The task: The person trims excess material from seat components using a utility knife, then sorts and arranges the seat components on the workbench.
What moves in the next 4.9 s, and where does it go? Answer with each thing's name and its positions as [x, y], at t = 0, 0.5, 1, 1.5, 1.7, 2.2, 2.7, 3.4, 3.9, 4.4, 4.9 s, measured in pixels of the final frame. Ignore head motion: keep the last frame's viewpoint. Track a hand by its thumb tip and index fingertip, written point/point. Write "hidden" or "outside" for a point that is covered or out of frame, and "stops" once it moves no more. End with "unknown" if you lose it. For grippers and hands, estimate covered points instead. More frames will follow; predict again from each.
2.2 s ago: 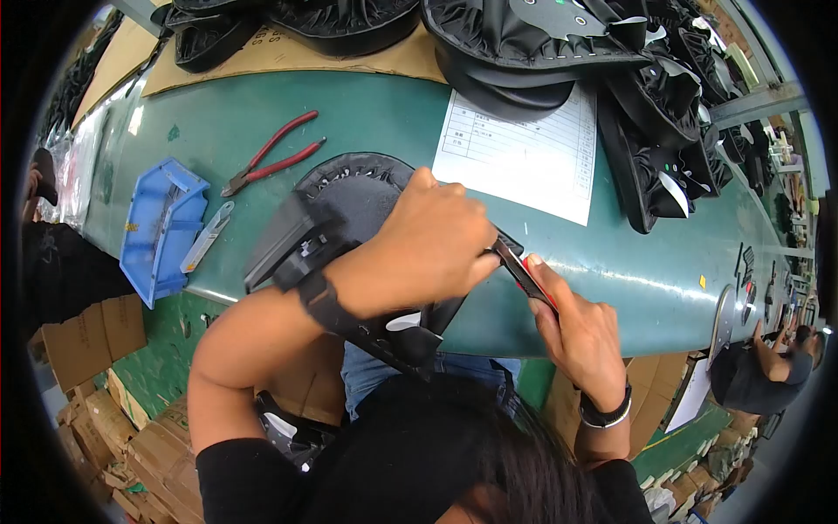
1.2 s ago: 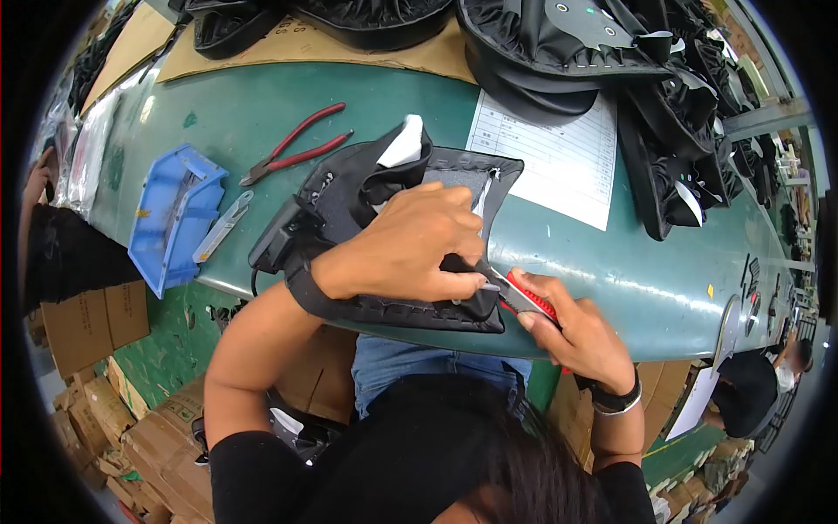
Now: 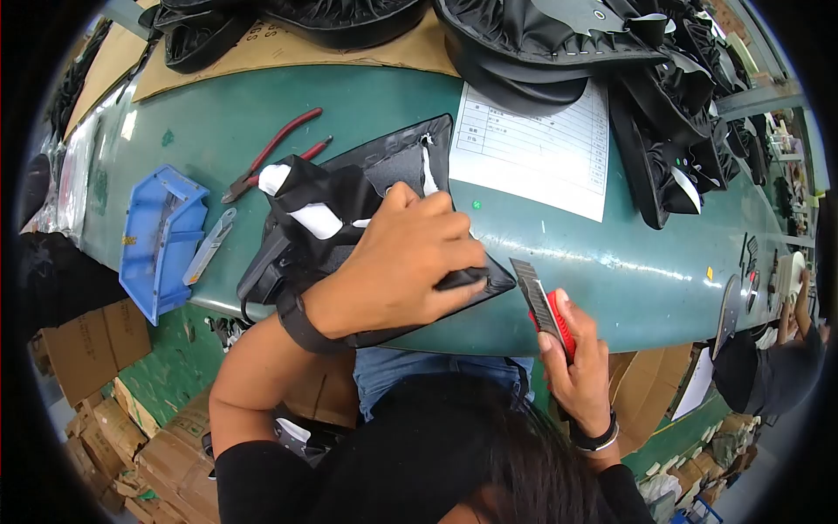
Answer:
red utility knife: [547, 314] [502, 320] [505, 236] [575, 233] [500, 238] [614, 63] [539, 202] [548, 289] [553, 322] [532, 312] [532, 298]
black padded seat component: [386, 229] [379, 238] [377, 260] [346, 264] [384, 251] [123, 78] [134, 118] [134, 118] [134, 118] hidden hidden
black padded seat component: [550, 26] [550, 26] [550, 26] [550, 26] [550, 26] [538, 10] [424, 282] [425, 290] [436, 301] [418, 305] [407, 301]
black and white trim strip: [314, 203] [321, 202] [333, 249] [346, 293] [376, 323] [376, 323] hidden hidden hidden hidden hidden
left hand: [476, 289]/[462, 269] [447, 235]/[427, 246] [451, 218]/[427, 206] outside/[439, 486] [322, 209]/[312, 217] [213, 97]/[266, 85] [322, 272]/[297, 241] [461, 275]/[472, 255] [496, 282]/[495, 273] [498, 228]/[466, 250] [494, 236]/[468, 241]
right hand: [541, 336]/[560, 292] [509, 356]/[518, 309] [519, 265]/[514, 209] [549, 254]/[555, 240] [490, 264]/[490, 238] [585, 57]/[590, 38] [520, 236]/[522, 196] [574, 319]/[534, 274] [566, 354]/[566, 305] [543, 346]/[541, 292] [543, 333]/[544, 281]

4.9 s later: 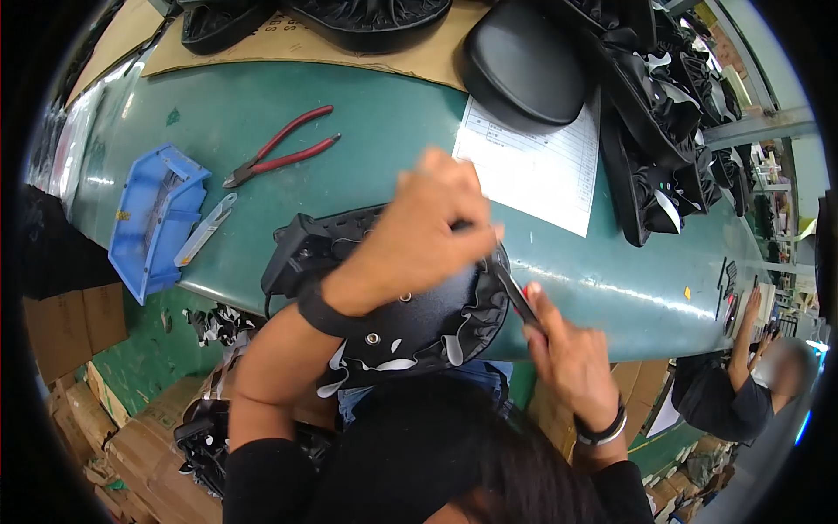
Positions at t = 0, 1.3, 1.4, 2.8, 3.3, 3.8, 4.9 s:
red utility knife: [520, 301] [510, 291] [513, 313] [528, 287] [520, 263] [507, 340] [504, 295]
black padded seat component: [399, 299] [405, 266] [405, 277] [396, 255] [386, 249] [395, 260] [371, 262]
black and white trim strip: hidden hidden hidden [471, 242] [479, 189] [458, 207] [405, 287]
left hand: [491, 238]/[467, 240] [451, 136]/[414, 157] [443, 129]/[406, 162] [510, 196]/[481, 206] [504, 203]/[478, 202] [485, 125]/[466, 150] [374, 283]/[331, 280]
right hand: [528, 335]/[532, 285] [511, 316]/[512, 269] [517, 336]/[517, 291] [536, 310]/[540, 264] [517, 272]/[521, 240] [512, 357]/[498, 315] [516, 324]/[514, 276]

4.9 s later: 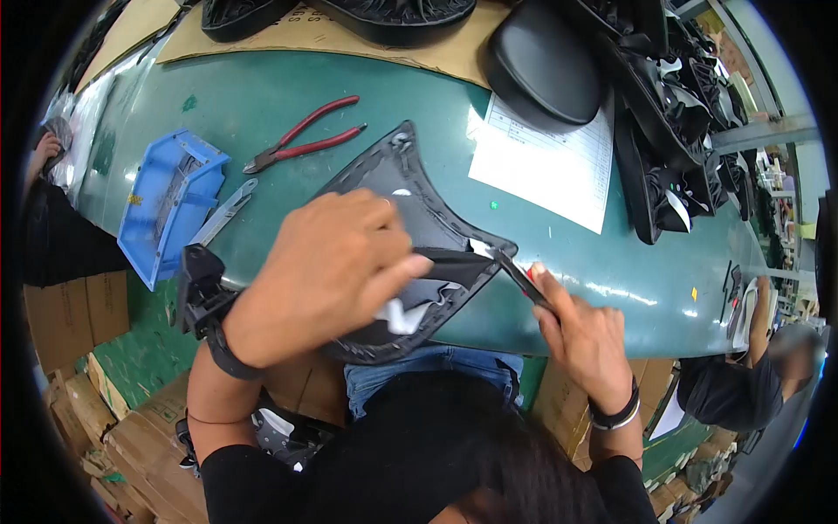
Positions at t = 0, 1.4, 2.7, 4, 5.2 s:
red utility knife: [528, 286] [467, 274] [591, 128] [588, 233] [572, 328]
black padded seat component: [399, 249] [155, 78] stops
black padded seat component: [543, 65] [543, 65] [543, 65] [469, 272] [488, 282]
left hand: [407, 267]/[364, 264] outside/[515, 520] [305, 84]/[349, 94] [545, 352]/[557, 317] [522, 271]/[537, 263]
right hand: [538, 315]/[538, 266] [476, 311]/[483, 254] [592, 108]/[591, 99] [582, 252]/[582, 222] [580, 355]/[586, 313]

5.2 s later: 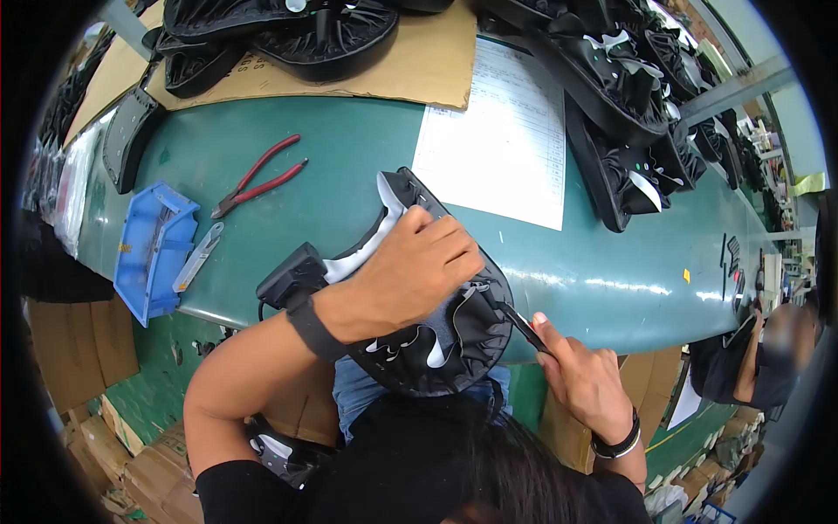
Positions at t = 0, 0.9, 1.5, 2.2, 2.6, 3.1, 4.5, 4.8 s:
red utility knife: [529, 333] [504, 310] [504, 315] [491, 298] [478, 275] [482, 328] [490, 278] [457, 315]
black padded seat component: [422, 295] [405, 304] [373, 303] [379, 305] [360, 288] [348, 283] [343, 268] [339, 260]
black and white trim strip: hidden hidden hidden hidden hidden [353, 235] hidden [408, 234]
left hand: [460, 280]/[473, 271] [461, 307]/[432, 300] [442, 290]/[420, 275] [456, 257]/[427, 257] [408, 249]/[393, 244] [381, 176]/[394, 156] [451, 250]/[424, 242] [448, 187]/[410, 218]
right hand: [543, 360]/[540, 315] [536, 340]/[512, 292] [524, 340]/[511, 294] [499, 330]/[499, 276] [494, 298]/[484, 249] [485, 346]/[486, 298] [490, 298]/[494, 248] [447, 329]/[447, 286]

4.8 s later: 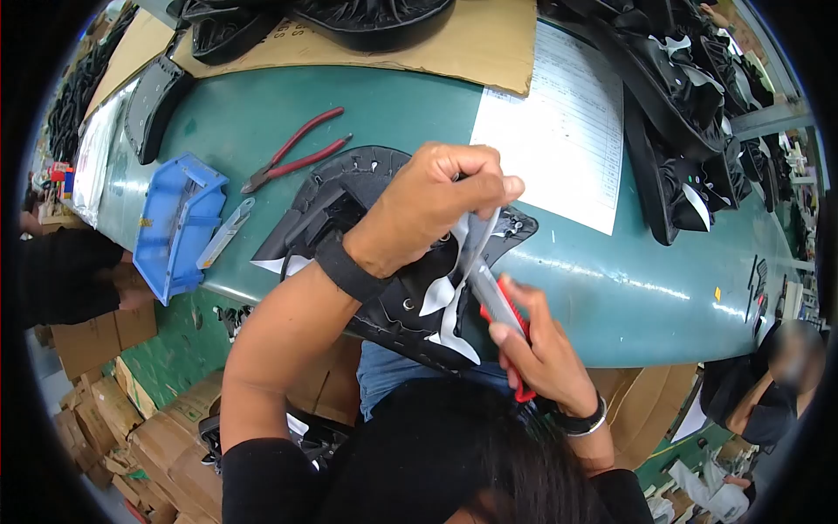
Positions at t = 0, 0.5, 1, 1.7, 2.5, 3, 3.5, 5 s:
red utility knife: [504, 318] [534, 297] [516, 333] [534, 302] [511, 323] [514, 293] [489, 305] [594, 226]
black padded seat component: [393, 259] [392, 235] [396, 242] [380, 276] [395, 293] [400, 281] [162, 94] [162, 94]
black and white trim strip: [471, 236] [478, 277] [442, 237] [363, 312] [358, 368] [384, 376] [362, 413] hidden
left hand: [520, 188]/[475, 218] [451, 258]/[450, 248] [439, 182]/[417, 191] [485, 306]/[455, 309] [361, 251]/[355, 282] [469, 278]/[428, 290] [443, 403]/[421, 400] outside
right hand: [494, 333]/[496, 286] [537, 317]/[521, 266] [526, 357]/[533, 306] [547, 326]/[539, 281] [525, 355]/[527, 308] [512, 319]/[525, 268] [499, 337]/[502, 287] [592, 224]/[582, 211]

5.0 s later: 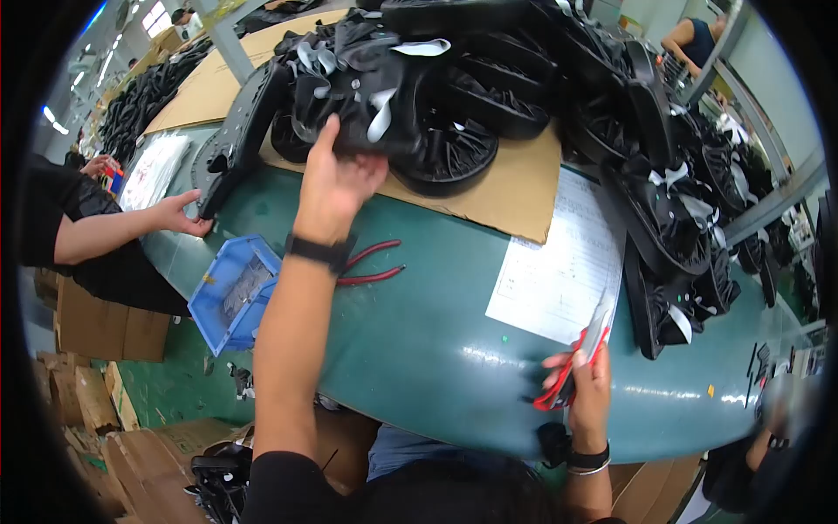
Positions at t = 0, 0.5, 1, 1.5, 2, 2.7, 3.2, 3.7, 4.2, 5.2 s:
red utility knife: [583, 351] [591, 375] [534, 371] [532, 421] [530, 408] [523, 414] [509, 373] [528, 399] [531, 382] [530, 435]
black padded seat component: [360, 94] [491, 375] [442, 378] [444, 375] [434, 395] [425, 386] [420, 380] [428, 386] [433, 387] [437, 391]
left hand: [335, 116]/[356, 126] [527, 341]/[528, 311] [477, 386]/[486, 363] [472, 377]/[474, 364] [490, 409]/[468, 394] [486, 373]/[474, 366] [467, 375]/[449, 371] [482, 380]/[471, 376] [492, 378]/[464, 357] [489, 359]/[471, 369]
right hand: [581, 350]/[575, 340] [578, 386]/[584, 369] [540, 387]/[537, 348] [544, 454]/[535, 415] [544, 428]/[535, 392] [534, 443]/[539, 405] [537, 400]/[518, 359] [539, 425]/[536, 383] [542, 405]/[535, 367] [531, 459]/[536, 418]

